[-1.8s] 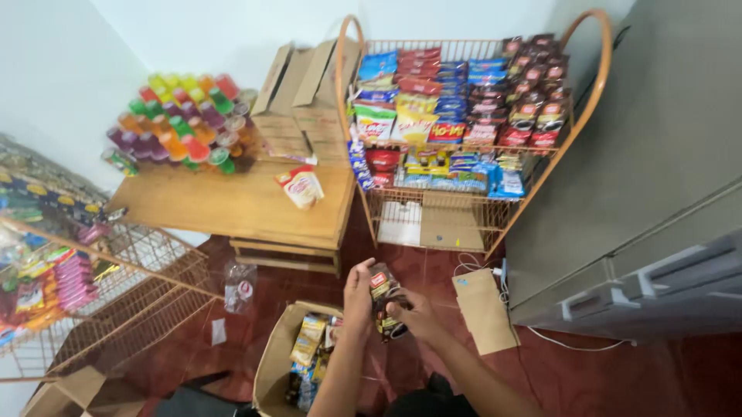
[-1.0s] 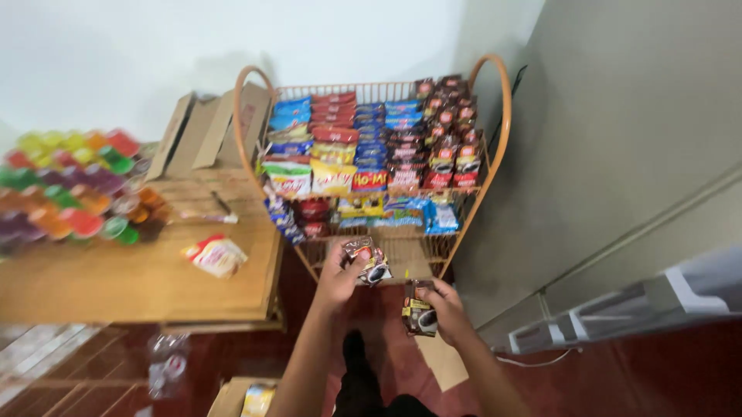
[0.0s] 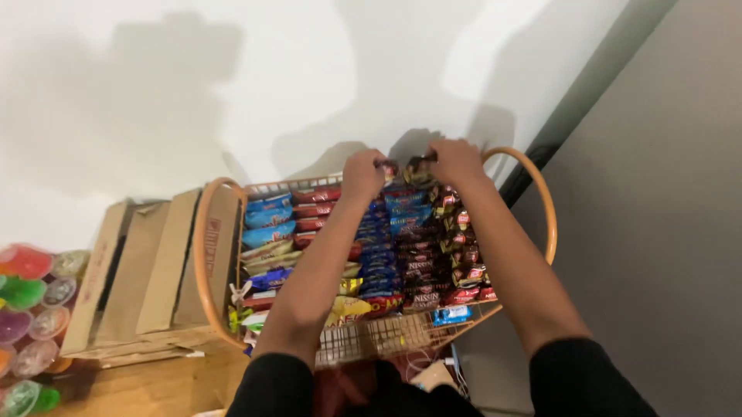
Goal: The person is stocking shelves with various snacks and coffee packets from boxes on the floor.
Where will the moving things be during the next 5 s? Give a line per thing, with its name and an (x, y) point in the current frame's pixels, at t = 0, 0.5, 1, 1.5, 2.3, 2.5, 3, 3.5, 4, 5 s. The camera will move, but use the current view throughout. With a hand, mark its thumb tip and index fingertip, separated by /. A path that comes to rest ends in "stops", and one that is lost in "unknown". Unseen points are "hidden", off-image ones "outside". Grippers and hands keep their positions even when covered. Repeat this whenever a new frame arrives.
brown coffee packet: (386, 171) (391, 189) (390, 188) (393, 184) (388, 177) (388, 177) (388, 177) (388, 177) hidden hidden
brown coffee packet: (420, 171) (412, 187) (413, 191) (415, 183) (413, 175) (413, 175) (413, 175) (413, 175) hidden hidden
left hand: (386, 165)/(384, 158) (387, 184)/(383, 179) (385, 185)/(380, 175) (380, 199)/(381, 176) (331, 271)/(337, 252) (311, 296)/(317, 275) (310, 401)/(317, 368) outside outside outside
right hand: (424, 167)/(428, 160) (421, 176)/(419, 168) (425, 184)/(418, 177) (421, 174)/(429, 167) (425, 266)/(405, 251) (439, 288)/(406, 269) (493, 343)/(438, 321) (455, 412)/(401, 416) outside outside

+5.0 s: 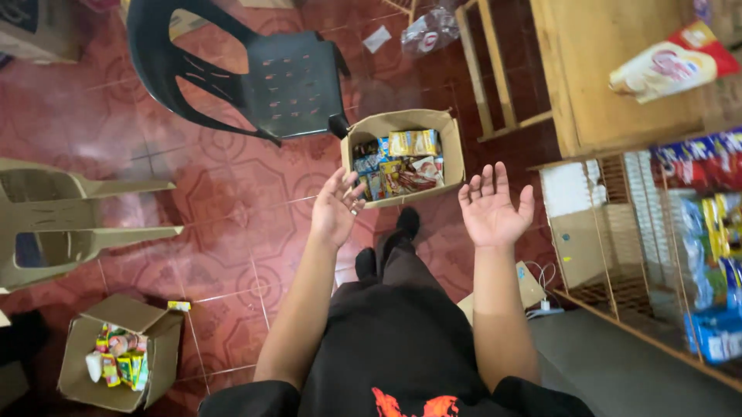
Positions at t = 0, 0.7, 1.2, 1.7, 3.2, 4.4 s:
yellow Champion sachet strip: (392, 176) (392, 176) (392, 176) (395, 164) (423, 170) (419, 91)
left hand: (332, 181)/(342, 169) (374, 170)/(379, 167) (384, 177)/(377, 165) (383, 167)/(373, 157) (409, 137)/(406, 132) (504, 20)/(466, 12)
right hand: (531, 186)/(501, 167) (467, 151)/(454, 146) (409, 176)/(411, 174) (397, 167)/(397, 164) (443, 161)/(450, 154) (570, 21)/outside

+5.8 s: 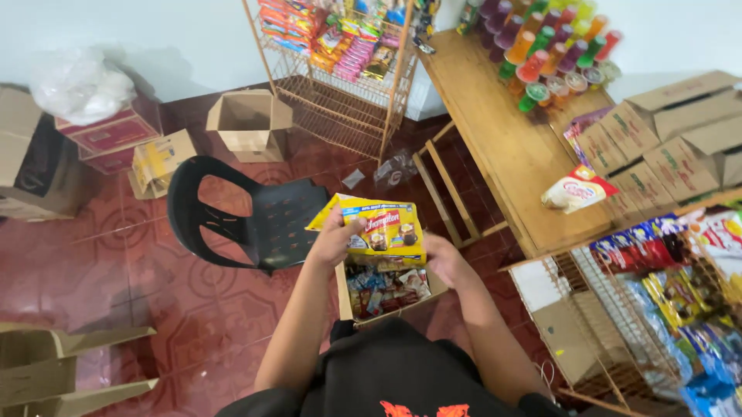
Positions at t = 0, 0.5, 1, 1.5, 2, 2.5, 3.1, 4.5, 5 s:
yellow Champion sachet strip: (380, 231) (393, 217) (412, 229) (412, 230) (412, 230) (415, 229) (453, 260) (545, 413) (553, 408)
left hand: (364, 220)/(363, 207) (372, 221)/(349, 212) (397, 224)/(401, 219) (404, 229)/(405, 211) (389, 222)/(389, 216) (388, 211)/(387, 208) (427, 252)/(431, 246) (529, 386)/(535, 365) (549, 382)/(561, 371)
right hand: (421, 242)/(407, 235) (422, 219)/(418, 216) (423, 223)/(438, 212) (424, 222)/(423, 220) (442, 217)/(438, 214) (453, 213)/(445, 215) (514, 261)/(508, 251) outside outside

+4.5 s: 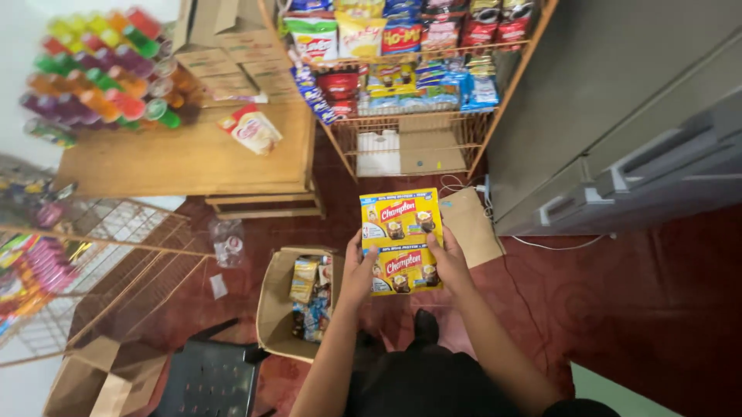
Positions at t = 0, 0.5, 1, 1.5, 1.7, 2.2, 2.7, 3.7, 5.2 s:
yellow Champion sachet strip: (401, 241) (405, 228) (386, 186) (403, 171) (402, 157) (394, 110) (394, 104) (401, 103) (396, 99)
left hand: (374, 247)/(365, 230) (382, 224)/(382, 206) (361, 188)/(365, 183) (380, 173)/(380, 166) (381, 158)/(380, 152) (378, 115)/(374, 108) (389, 106)/(372, 92) (395, 117)/(387, 101) (383, 106)/(381, 98)
right hand: (430, 234)/(428, 224) (429, 220)/(432, 212) (406, 188)/(416, 171) (425, 180)/(433, 159) (425, 163)/(431, 148) (413, 118)/(419, 101) (413, 103)/(412, 96) (406, 116)/(411, 99) (403, 111)/(406, 110)

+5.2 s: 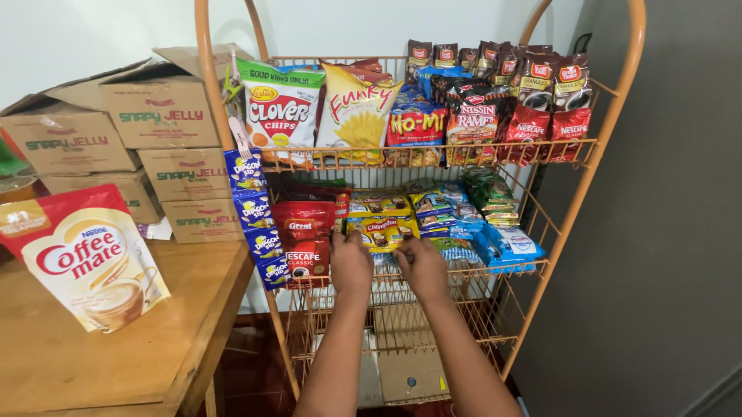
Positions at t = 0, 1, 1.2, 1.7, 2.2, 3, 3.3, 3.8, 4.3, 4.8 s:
yellow Champion sachet strip: (384, 233) (382, 225) (380, 225) (379, 221) (381, 220) (383, 220) (384, 222) (380, 218) (339, 111) (339, 111)
left hand: (361, 247)/(358, 234) (372, 253)/(366, 232) (374, 254)/(365, 239) (376, 255)/(364, 236) (377, 256)/(368, 227) (378, 258)/(369, 228) (378, 258)/(368, 228) (379, 260)/(361, 236) (368, 221)/(368, 202) (333, 219)/(334, 214)
right hand: (396, 253)/(403, 250) (396, 255)/(403, 234) (395, 256)/(402, 233) (391, 257)/(401, 231) (391, 257)/(397, 232) (391, 259)/(396, 233) (392, 259)/(397, 236) (390, 259)/(398, 237) (392, 221)/(389, 223) (405, 206)/(388, 223)

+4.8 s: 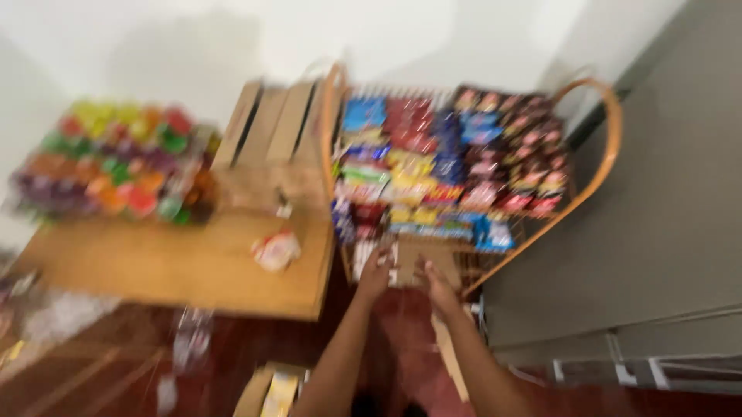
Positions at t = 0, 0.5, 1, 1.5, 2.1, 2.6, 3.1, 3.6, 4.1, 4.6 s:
left hand: (390, 254)/(390, 243) (303, 351)/(298, 336) outside outside outside outside outside outside outside outside/(225, 406)
right hand: (429, 262)/(419, 255) (374, 319)/(360, 316) (316, 370)/(306, 376) (278, 384)/(276, 394) (276, 398)/(277, 397) (274, 397)/(269, 391) (273, 404)/(272, 401) outside outside (289, 344)/(283, 350)

